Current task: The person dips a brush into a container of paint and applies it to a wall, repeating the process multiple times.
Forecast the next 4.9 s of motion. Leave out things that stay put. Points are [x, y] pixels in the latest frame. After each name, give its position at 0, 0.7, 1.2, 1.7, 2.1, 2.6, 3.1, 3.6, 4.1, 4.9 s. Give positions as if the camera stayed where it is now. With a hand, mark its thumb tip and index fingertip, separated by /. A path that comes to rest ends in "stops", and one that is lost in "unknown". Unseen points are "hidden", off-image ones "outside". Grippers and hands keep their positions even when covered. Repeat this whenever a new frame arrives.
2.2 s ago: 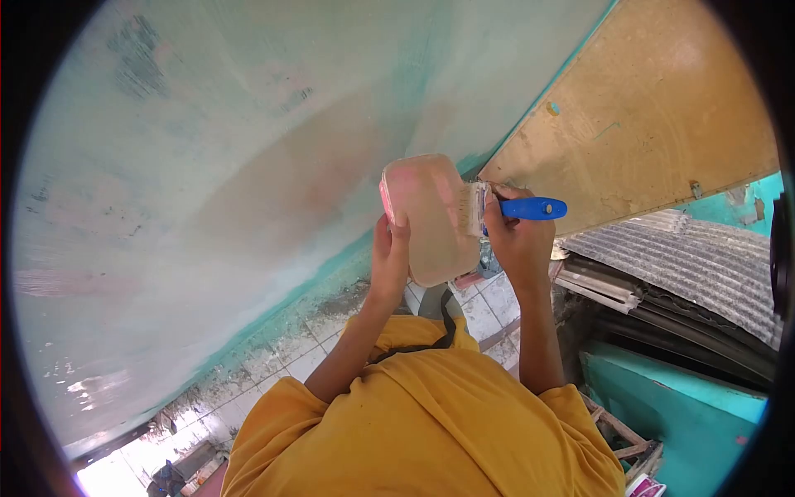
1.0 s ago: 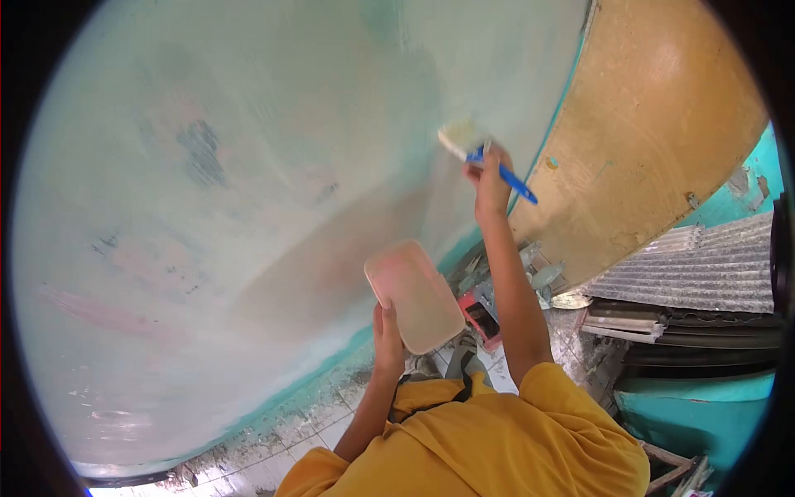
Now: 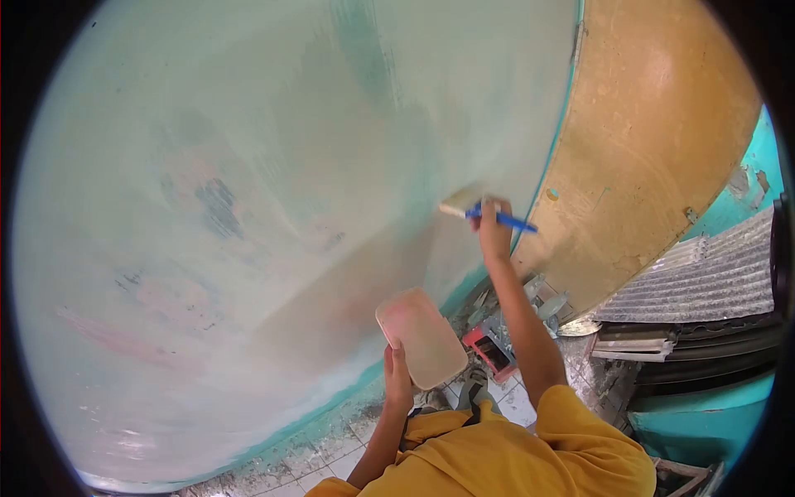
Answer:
blue-handled paintbrush: [476, 211] [479, 201] [479, 128] [473, 149] [468, 228] [476, 154] [461, 239] [456, 194] [458, 139] [481, 48]
pink plastic paint container: [421, 338] [425, 338] [435, 329] [447, 340] [440, 347] [425, 352] [418, 360] [416, 359] [416, 360] [428, 354]
left hand: [394, 341]/[404, 337] [397, 339]/[409, 334] [408, 340]/[418, 331] [423, 354]/[427, 347] [416, 358]/[421, 350] [399, 360]/[408, 354] [392, 368]/[400, 360] [389, 367]/[401, 361] [388, 368]/[400, 360] [401, 359]/[412, 352]
right hand: [484, 198]/[483, 201] [486, 186]/[485, 190] [492, 114]/[490, 114] [484, 134]/[484, 132] [475, 217]/[475, 212] [484, 144]/[486, 141] [464, 227]/[470, 222] [466, 183]/[467, 177] [464, 122]/[468, 120] [480, 50]/[483, 23]

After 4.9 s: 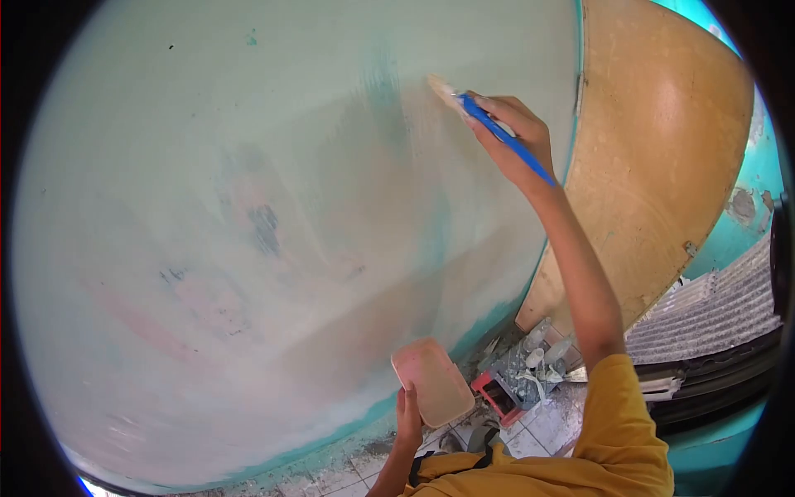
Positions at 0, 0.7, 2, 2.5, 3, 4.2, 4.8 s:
blue-handled paintbrush: [478, 114] [450, 33] [424, 46] [436, 102] [448, 206] [451, 269] [459, 277]
pink plastic paint container: [432, 381] [434, 366] [442, 366] [451, 366] [457, 370] [410, 398] [420, 416]
left hand: [407, 383]/[418, 380] [409, 373]/[420, 369] [418, 377]/[429, 371] [427, 375]/[436, 371] [435, 377]/[441, 375] [385, 398]/[394, 394] [397, 418]/[406, 412]
right hand: [478, 116]/[480, 93] [446, 40]/[435, 26] [431, 50]/[410, 37] [437, 106]/[424, 98] [449, 207]/[432, 196] [457, 268]/[446, 259] [460, 275]/[452, 266]

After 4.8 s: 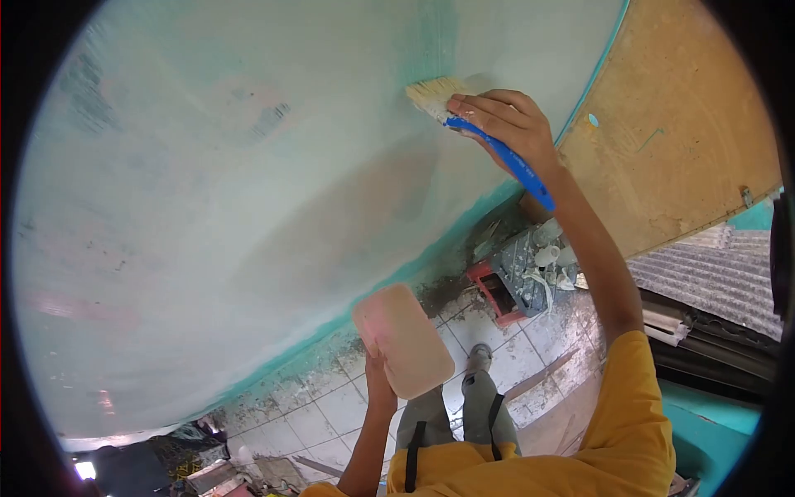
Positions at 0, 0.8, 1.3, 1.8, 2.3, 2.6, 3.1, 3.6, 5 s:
blue-handled paintbrush: [470, 128] [440, 175] [429, 257] [415, 251] [459, 272] [472, 326] [455, 359] [503, 404] [404, 257]
pink plastic paint container: [404, 340] [394, 350] [391, 350] [392, 353] [389, 341] [397, 331] [419, 334] [422, 378] [327, 369]
left hand: [371, 347]/[385, 330] [365, 355]/[377, 339] [364, 356]/[372, 341] [368, 359]/[377, 342] [359, 348]/[369, 330] [364, 327]/[380, 314] [386, 336]/[401, 318] [384, 379]/[394, 357] [297, 367]/[316, 355]
right hand: [471, 126]/[459, 105] [439, 169]/[428, 157] [430, 255]/[418, 247] [415, 245]/[402, 236] [444, 271]/[446, 252] [454, 328]/[459, 303] [443, 357]/[451, 343] [488, 394]/[494, 380] [410, 256]/[411, 247]

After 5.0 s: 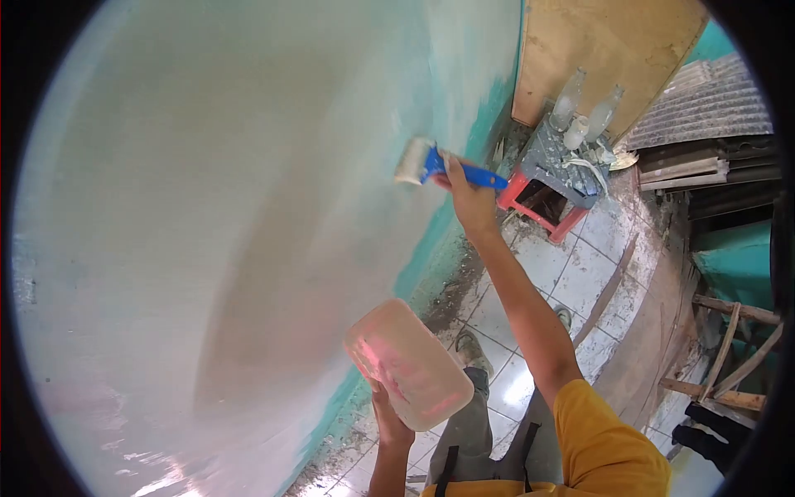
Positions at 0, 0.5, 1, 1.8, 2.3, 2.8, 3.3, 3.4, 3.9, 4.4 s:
blue-handled paintbrush: [441, 166] [452, 198] [435, 174] [439, 208] [427, 168] [424, 180] [442, 224] [436, 209] [439, 217] [445, 129]
right hand: [449, 159]/[442, 154] [461, 190]/[454, 188] [458, 175]/[445, 170] [456, 204]/[447, 203] [464, 170]/[444, 166] [451, 176]/[434, 174] [455, 216]/[447, 216] [450, 206]/[442, 204] [456, 214]/[448, 214] [481, 130]/[464, 129]

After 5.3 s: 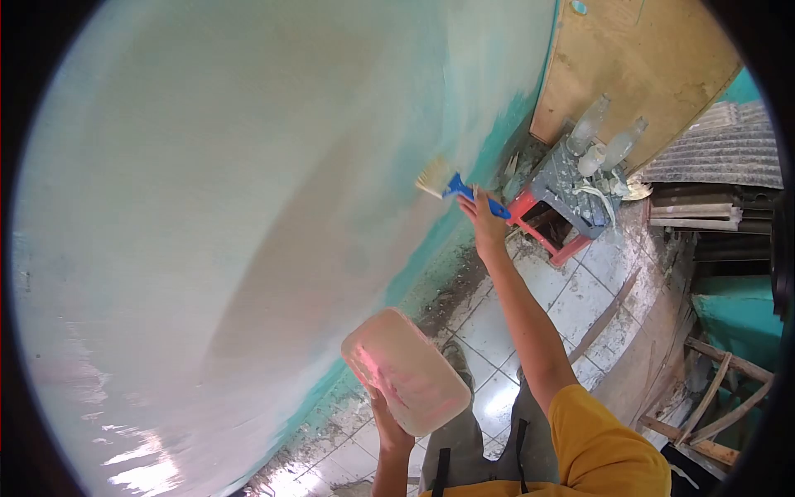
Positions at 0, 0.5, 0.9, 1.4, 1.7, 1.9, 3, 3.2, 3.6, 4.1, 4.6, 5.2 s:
blue-handled paintbrush: [457, 186] [461, 137] [464, 184] [461, 197] [463, 135] [460, 161] [471, 204] [504, 196] [657, 392] [688, 412] [695, 328] [694, 190]
pink plastic paint container: [409, 374] [415, 371] [414, 369] [415, 368] hidden hidden [408, 372] [410, 366] [472, 380] [605, 397] [575, 364] [569, 294]
right hand: [478, 189]/[468, 186] [497, 146]/[480, 140] [481, 184]/[474, 183] [479, 196]/[472, 194] [493, 146]/[479, 142] [488, 165]/[475, 160] [488, 200]/[479, 201] [535, 191]/[518, 194] [720, 326]/[681, 362] [708, 387]/[705, 386] [728, 287]/[714, 311] [716, 147]/[698, 167]

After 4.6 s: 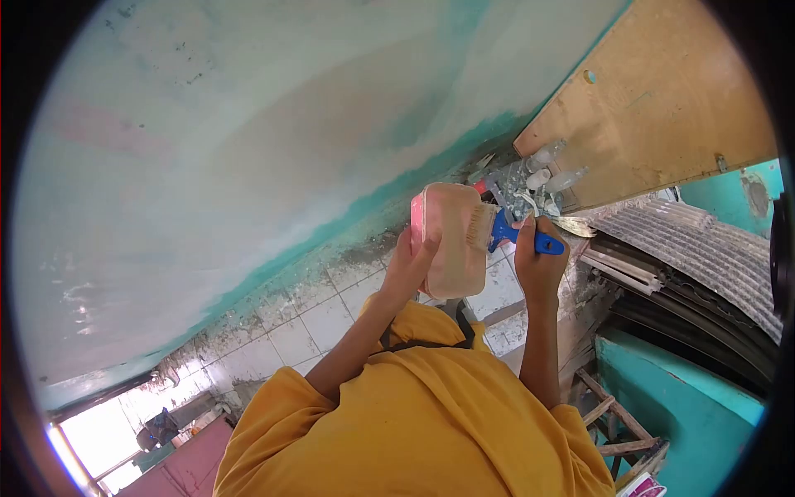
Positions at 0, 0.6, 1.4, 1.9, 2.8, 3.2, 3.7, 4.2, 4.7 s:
blue-handled paintbrush: [506, 231] [527, 179] [466, 130] [469, 114] [468, 112] [445, 147] [440, 156] [446, 133] [456, 97]
pink plastic paint container: [448, 240] [455, 206] [398, 219] [387, 229] [379, 233] stops
left hand: [433, 230]/[428, 233] [441, 195]/[430, 199] [381, 213]/[378, 211] [368, 223]/[373, 221] [358, 230]/[368, 225] stops
right hand: [526, 219]/[523, 233] [549, 166]/[540, 174] [480, 141]/[473, 138] [483, 119]/[477, 117] [485, 125]/[477, 119] [454, 151]/[449, 150] [451, 161]/[446, 159] [459, 146]/[454, 142] [474, 99]/[464, 100]

